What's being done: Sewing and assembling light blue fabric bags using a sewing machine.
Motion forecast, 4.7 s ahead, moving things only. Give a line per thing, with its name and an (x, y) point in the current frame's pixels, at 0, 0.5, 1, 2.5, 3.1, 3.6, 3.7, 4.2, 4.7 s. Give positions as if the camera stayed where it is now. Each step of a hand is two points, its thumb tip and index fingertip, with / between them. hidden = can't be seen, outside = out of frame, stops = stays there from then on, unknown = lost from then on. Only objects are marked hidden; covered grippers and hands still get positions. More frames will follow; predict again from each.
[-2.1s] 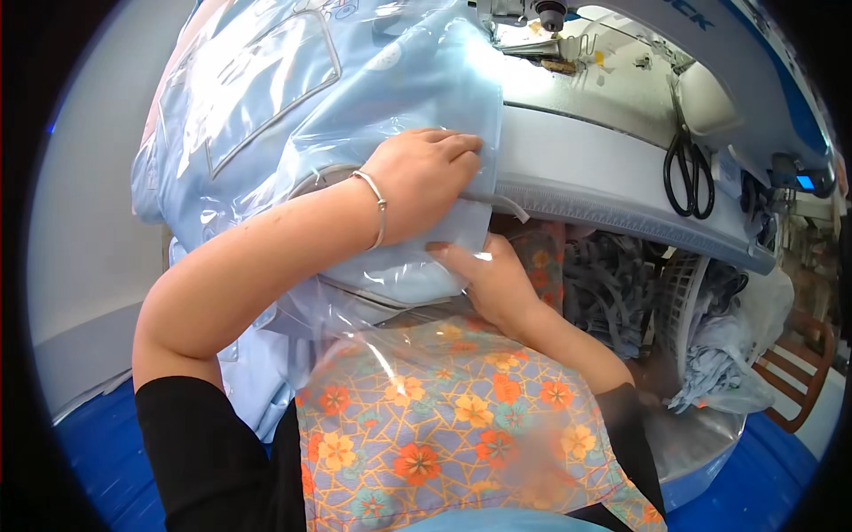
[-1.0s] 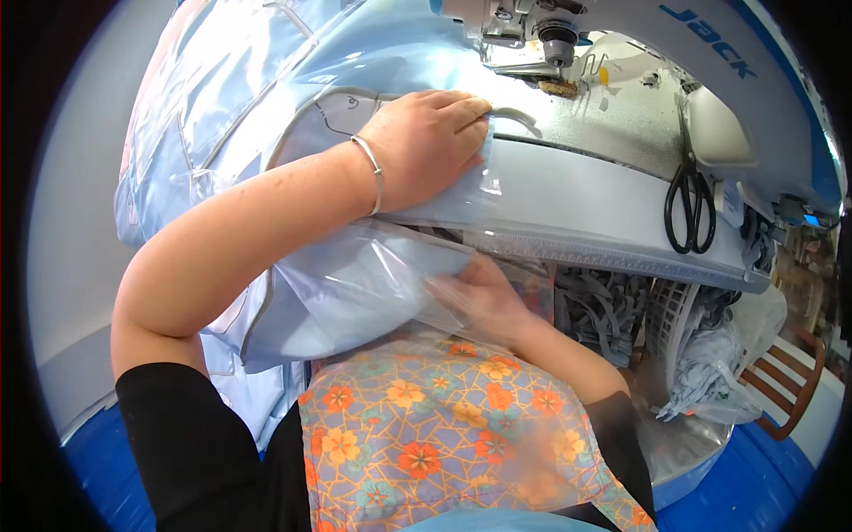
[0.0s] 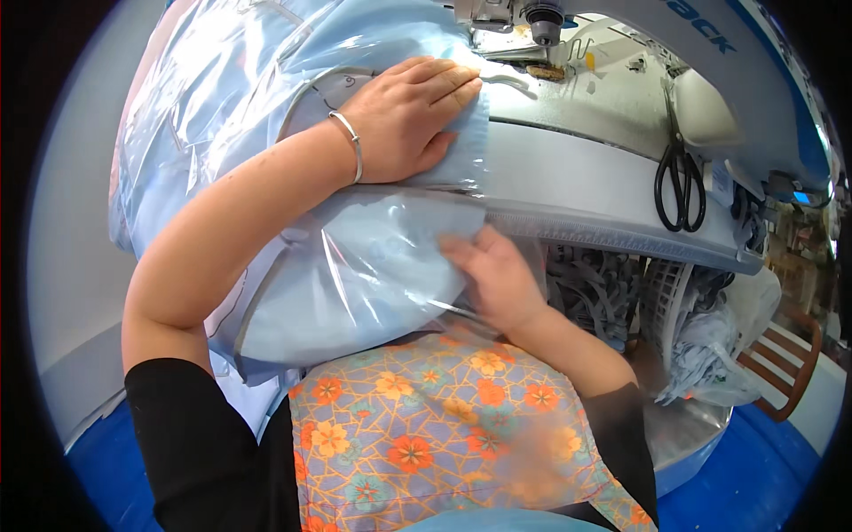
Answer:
light blue printed fabric piece with clear plastic layer: (326, 199) (335, 179) (331, 178) (327, 220) (333, 213) (377, 208) (370, 214) (349, 173) (346, 174)
left hand: (439, 128)/(480, 83) (445, 98)/(475, 66) (439, 111)/(475, 74) (335, 170)/(355, 108) (419, 126)/(466, 87) (473, 163)/(450, 123) (444, 138)/(470, 96) (408, 97)/(427, 82) (402, 92)/(424, 80)
right hand: (444, 242)/(423, 229) (466, 225)/(452, 194) (480, 216)/(502, 150) (469, 275)/(461, 245) (491, 266)/(485, 240) (497, 221)/(496, 193) (507, 216)/(497, 193) (704, 362)/(704, 366) (701, 361)/(694, 365)

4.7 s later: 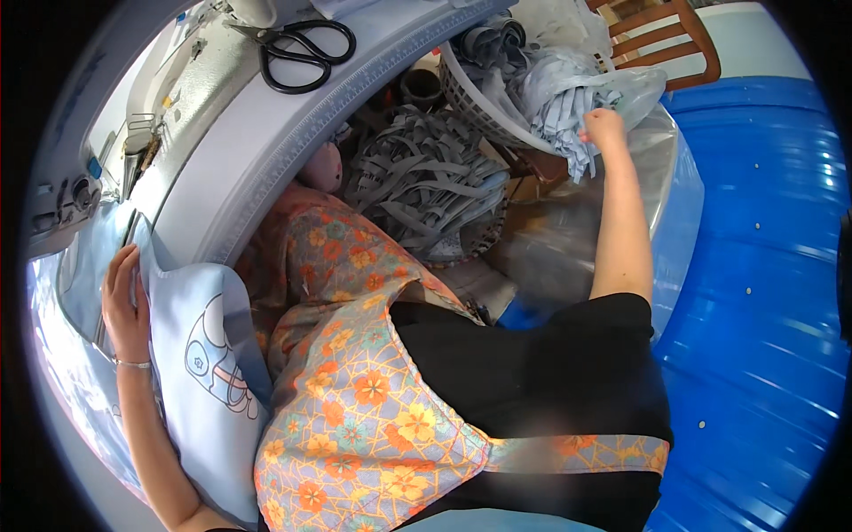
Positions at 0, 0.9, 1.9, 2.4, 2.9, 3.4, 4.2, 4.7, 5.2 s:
light blue printed fabric piece with clear plastic layer: (180, 346) (148, 377) (151, 412) (140, 414) (165, 422) (169, 397) (173, 394) (120, 406) (169, 397)
pale blue fabric strip: (587, 134) (252, 71) (85, 438) (116, 423) (142, 410) (148, 402) (148, 399) hidden hidden
left hand: (133, 274)/(131, 251) (150, 190)/(182, 179) unknown
right hand: (584, 111)/(583, 119) outside (145, 232)/(127, 240) (162, 252)/(138, 274) (92, 206)/(93, 226) (142, 256)/(122, 260) (151, 267)/(143, 261) (155, 261)/(140, 262) (175, 257)/(152, 271)

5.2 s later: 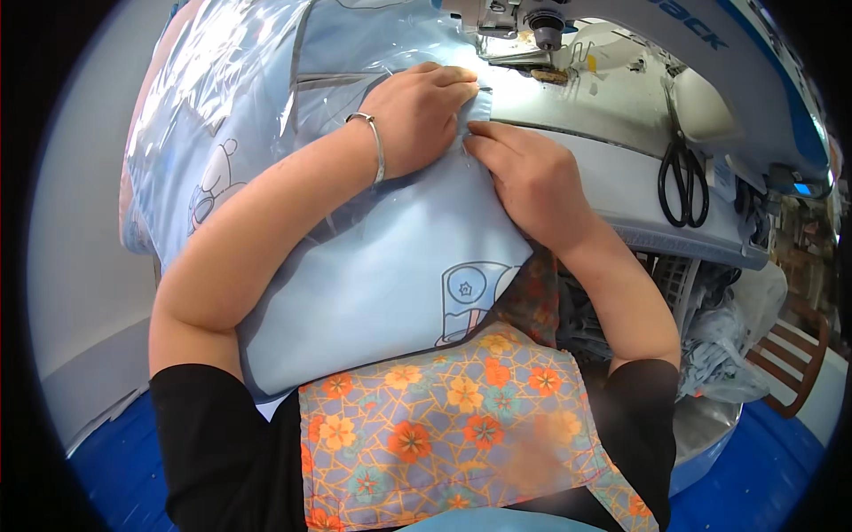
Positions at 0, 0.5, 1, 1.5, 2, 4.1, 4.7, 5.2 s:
light blue printed fabric piece with clear plastic layer: (359, 219) (359, 205) (353, 211) (353, 210) (353, 214) (356, 199) (349, 171) (395, 182)
left hand: (447, 108)/(471, 86) (446, 98)/(474, 72) (448, 93)/(467, 74) (450, 95)/(471, 75) (450, 91)/(463, 76) (446, 106)/(467, 74) (436, 9)/outside (444, 7)/outside
right hand: (496, 162)/(472, 142) (505, 96)/(505, 78) (515, 79)/(505, 63) (522, 83)/(508, 65) (541, 53)/(543, 42) (497, 140)/(477, 125) (497, 110)/(474, 96) (490, 116)/(475, 100)

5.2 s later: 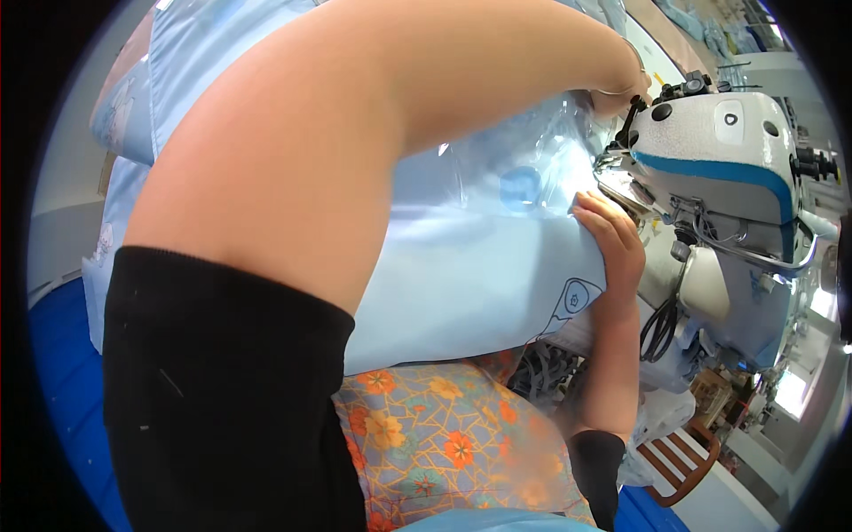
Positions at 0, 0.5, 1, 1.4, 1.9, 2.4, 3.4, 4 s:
light blue printed fabric piece with clear plastic layer: (446, 219) (435, 203) (424, 202) (421, 187) (402, 249) (452, 175) (434, 223) (401, 195)
left hand: (582, 89)/(613, 91) (590, 93)/(626, 103) (537, 105)/(542, 103) (535, 107)/(566, 95) (376, 449)/(412, 406) (432, 236)/(489, 205) (548, 344)/(544, 325) (539, 225)/(545, 215)
right hand: (580, 231)/(578, 212) (577, 232)/(577, 211) (579, 232)/(577, 210) (582, 227)/(587, 206) (535, 305)/(510, 259) (547, 245)/(565, 220) (591, 255)/(581, 218) (577, 240)/(571, 207)

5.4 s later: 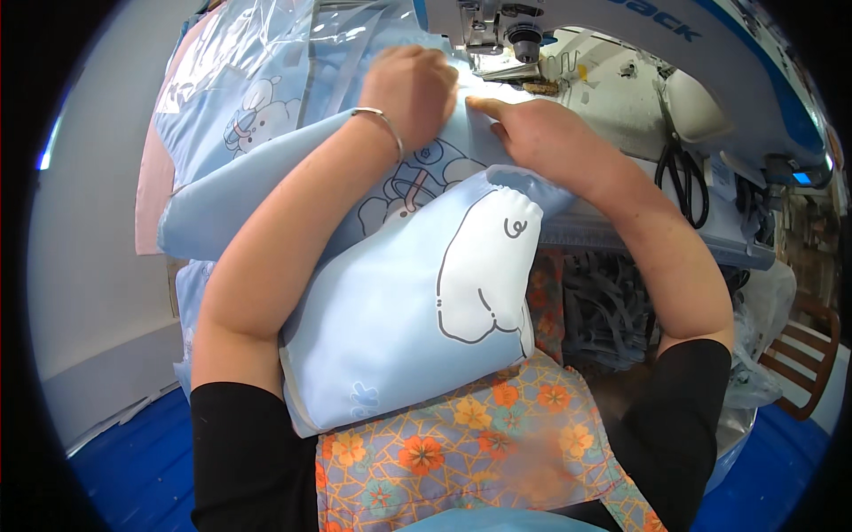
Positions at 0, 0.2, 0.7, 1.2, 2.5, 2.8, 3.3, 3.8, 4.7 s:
light blue printed fabric piece with clear plastic layer: (373, 206) (364, 204) (378, 200) (367, 196) (364, 183) (370, 188) (366, 200) (384, 209) (330, 204)
left hand: (439, 84)/(443, 84) (413, 65)/(418, 66) (432, 90)/(454, 77) (435, 90)/(461, 81) (426, 92)/(439, 85) (427, 103)/(442, 97) (437, 97)/(439, 91) (452, 115)/(463, 102) (334, 162)/(332, 126)
right hand: (496, 126)/(472, 102) (488, 122)/(466, 96) (500, 137)/(488, 118) (492, 141)/(474, 108) (482, 133)/(468, 105) (480, 135)/(470, 110) (488, 126)/(474, 100) (497, 141)/(481, 114) (485, 127)/(473, 102)

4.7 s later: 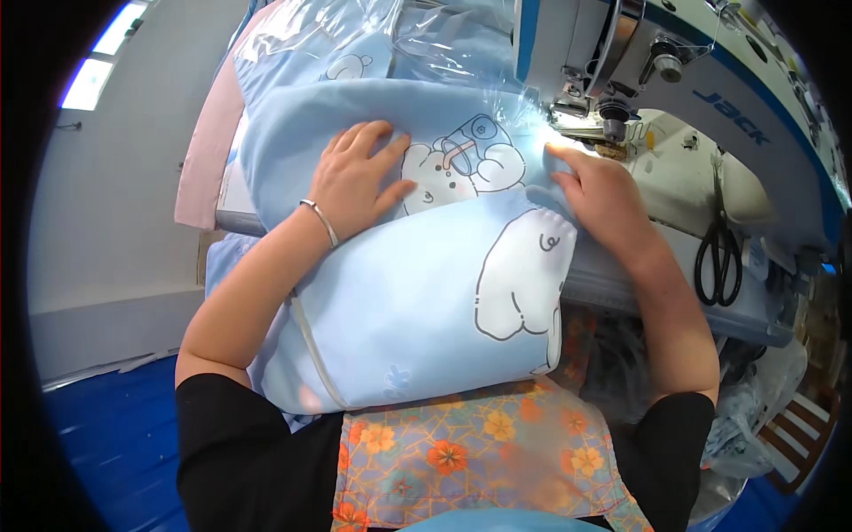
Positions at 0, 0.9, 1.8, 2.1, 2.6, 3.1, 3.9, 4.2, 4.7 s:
light blue printed fabric piece with clear plastic layer: (399, 213) (453, 118) (358, 202) (375, 224) (370, 218) (394, 223) (416, 237) (425, 232) (423, 204)
left hand: (410, 173)/(413, 137) outside (298, 282)/(288, 273) (350, 177)/(338, 128) (344, 116)/(349, 128) (406, 168)/(382, 150) (525, 187)/(522, 184) (533, 173)/(531, 169) (473, 245)/(487, 197)
right hand: (558, 172)/(550, 145) (524, 198)/(520, 157) (491, 214)/(491, 195) (513, 302)/(495, 291) (454, 152)/(447, 153) (479, 215)/(476, 222) (546, 228)/(531, 210) (551, 216)/(534, 199) (554, 213)/(536, 195)

